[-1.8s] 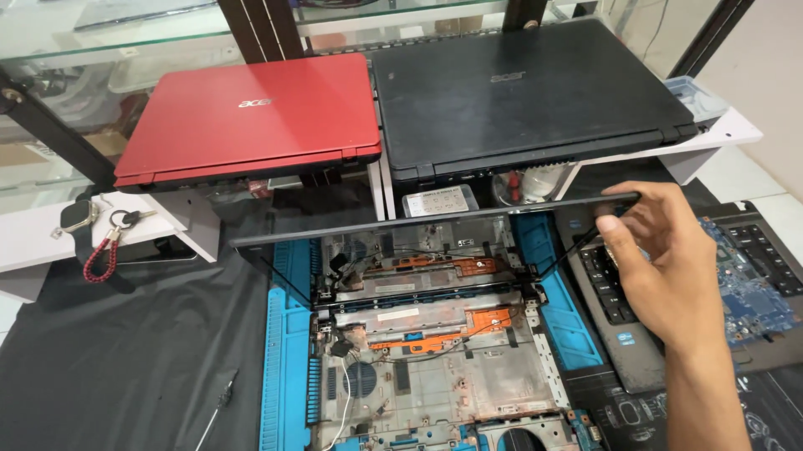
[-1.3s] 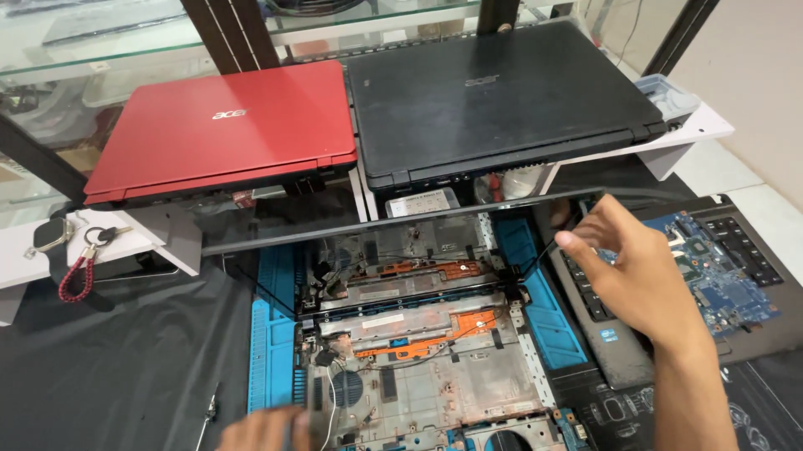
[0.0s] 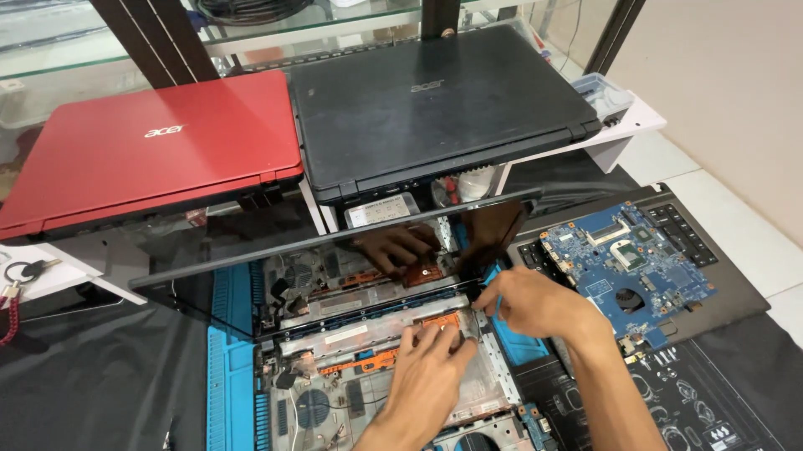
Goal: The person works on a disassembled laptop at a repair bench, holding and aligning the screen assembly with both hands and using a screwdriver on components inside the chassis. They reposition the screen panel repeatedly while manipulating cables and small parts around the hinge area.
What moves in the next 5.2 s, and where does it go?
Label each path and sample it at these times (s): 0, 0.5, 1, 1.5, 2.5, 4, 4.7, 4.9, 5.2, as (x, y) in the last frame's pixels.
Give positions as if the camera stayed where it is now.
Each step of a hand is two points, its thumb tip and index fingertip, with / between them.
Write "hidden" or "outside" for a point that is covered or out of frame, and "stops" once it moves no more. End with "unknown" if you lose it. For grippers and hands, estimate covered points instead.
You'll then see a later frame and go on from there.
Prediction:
thin black cable: (477, 323) (476, 320) (473, 315) (479, 312) (482, 302) (486, 307) stops
left hand: (447, 372)/(467, 346) (452, 374)/(466, 351) (455, 346)/(456, 337) (455, 343)/(464, 330) (464, 321)/(461, 314) (462, 327)/(461, 327) (469, 319)/(463, 323) (472, 322)/(469, 322) (477, 333)/(475, 333)

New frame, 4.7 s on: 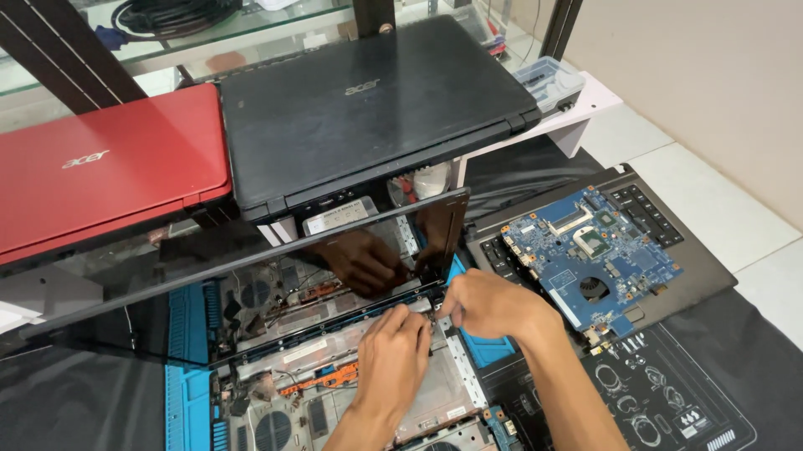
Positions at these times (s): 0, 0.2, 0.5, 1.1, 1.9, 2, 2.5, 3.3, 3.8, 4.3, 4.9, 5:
thin black cable: (435, 319) (436, 317) (439, 320) (436, 322) (432, 324) (432, 326) (411, 347) (429, 372) (412, 371) (387, 357) (364, 359) (363, 358)
left hand: (426, 327)/(420, 332) (429, 330)/(426, 331) (436, 341)/(434, 340) (418, 353)/(424, 339) (411, 350)/(421, 334) (408, 355)/(418, 338) (372, 392)/(374, 381) (410, 428)/(412, 417) (379, 416)/(383, 394) (352, 395)/(350, 371) (345, 399)/(346, 372) (345, 399)/(346, 371)
right hand: (473, 315)/(448, 314) (470, 315)/(449, 313) (467, 316)/(448, 314) (472, 317)/(446, 320) (461, 329)/(445, 330) (463, 326)/(437, 328) (463, 324)/(441, 328) (451, 340)/(432, 348) (449, 338)/(431, 346) (427, 343)/(406, 344) (393, 365)/(390, 360) (391, 365)/(387, 358)

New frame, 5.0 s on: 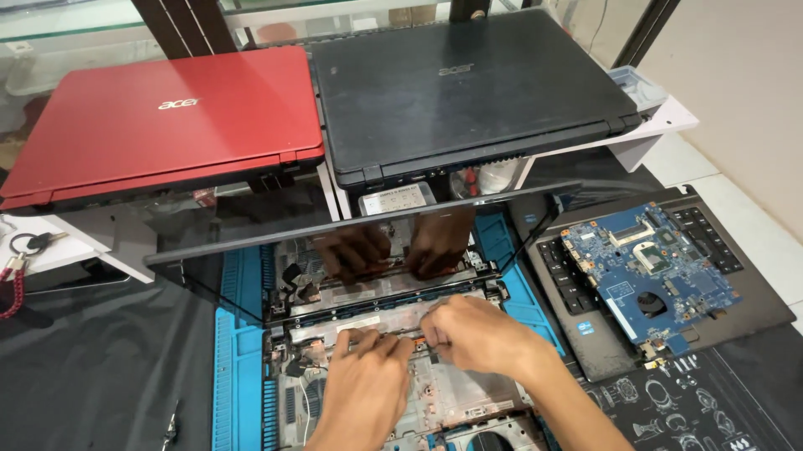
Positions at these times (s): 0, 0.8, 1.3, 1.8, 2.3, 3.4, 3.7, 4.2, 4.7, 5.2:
thin black cable: (418, 342) (419, 341) (417, 340) (416, 340) (417, 338) (418, 358) (415, 358) (418, 361) (418, 360) (421, 367)
left hand: (396, 379)/(398, 353) (384, 386)/(394, 362) (386, 385)/(393, 361) (381, 392)/(395, 365) (386, 390)/(399, 363) (380, 395)/(415, 373) (378, 406)/(408, 376) (379, 402)/(407, 374) (383, 411)/(412, 360) (396, 418)/(407, 398)
right hand: (446, 352)/(443, 345) (445, 361)/(448, 351) (445, 361)/(448, 354) (441, 351)/(447, 345) (438, 346)/(442, 342) (442, 362)/(431, 361) (443, 364)/(426, 363) (443, 369)/(430, 369) stops

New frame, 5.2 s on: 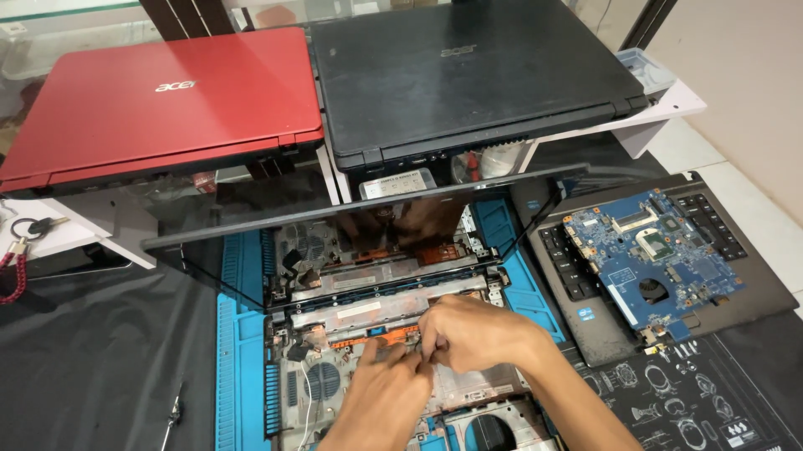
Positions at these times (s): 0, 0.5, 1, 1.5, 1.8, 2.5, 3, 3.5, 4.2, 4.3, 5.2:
thin black cable: (423, 353) (426, 357) (428, 361) (431, 362) (432, 363) (424, 375) (424, 373) (421, 380) (423, 387) stops
left hand: (398, 403)/(409, 383) (408, 407)/(415, 385) (399, 414)/(418, 381) (420, 408)/(426, 380) (431, 402)/(430, 384) (396, 437)/(408, 420) (406, 438)/(412, 432) (414, 443)/(413, 442) outside outside outside
right hand: (446, 357)/(431, 358) (442, 362)/(431, 360) (444, 372)/(442, 366) (450, 366)/(437, 364) (453, 365)/(430, 361) (438, 373)/(427, 370) (438, 373)/(426, 368) (437, 373)/(427, 368) (438, 380)/(437, 369) (440, 390)/(441, 367) (441, 398)/(429, 369)

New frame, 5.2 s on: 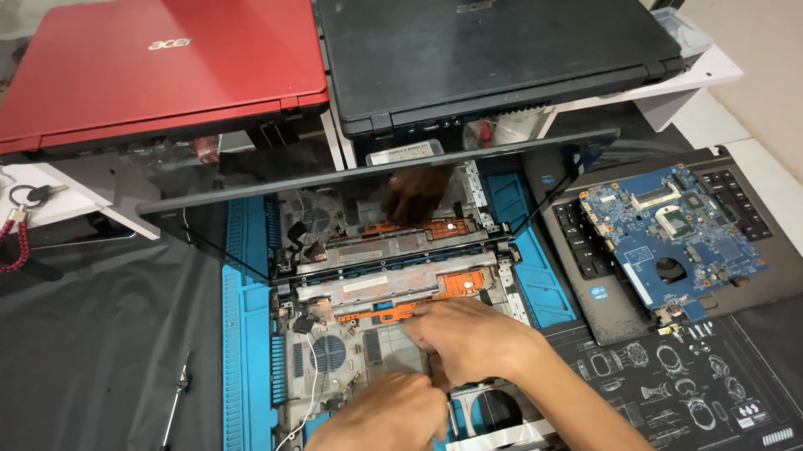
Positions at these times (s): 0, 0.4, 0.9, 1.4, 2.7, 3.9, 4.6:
thin black cable: (430, 367) (428, 370) (428, 371) (433, 376) (429, 374) (432, 358) (429, 321)
left hand: (414, 437)/(418, 437) (421, 441)/(428, 438) (418, 448)/(435, 440) (424, 432)/(429, 429) outside (316, 374)/(318, 358) (287, 356)/(279, 319)
right hand: (450, 377)/(438, 347) (451, 372)/(439, 349) (451, 376)/(441, 352) (447, 382)/(437, 351) (439, 397)/(439, 351) (434, 383)/(439, 351) (307, 379)/(331, 357)

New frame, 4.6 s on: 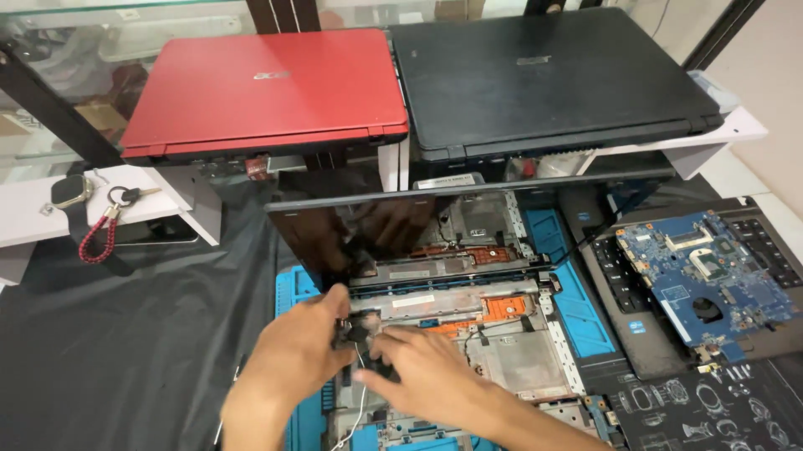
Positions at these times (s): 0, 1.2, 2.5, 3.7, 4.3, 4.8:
thin white cable: (363, 376) (360, 359) (360, 359) (375, 342) (382, 334) (385, 330)
left hand: (346, 352)/(340, 316) (325, 335)/(326, 327) (337, 300)/(319, 327) (339, 308)/(317, 344) (344, 314)/(323, 342) (350, 320)/(328, 348)
right hand: (364, 375)/(383, 358) (377, 350)/(381, 344) (381, 348)/(373, 339) (382, 334)/(382, 329) (389, 325)/(390, 320) (392, 318)/(394, 313)

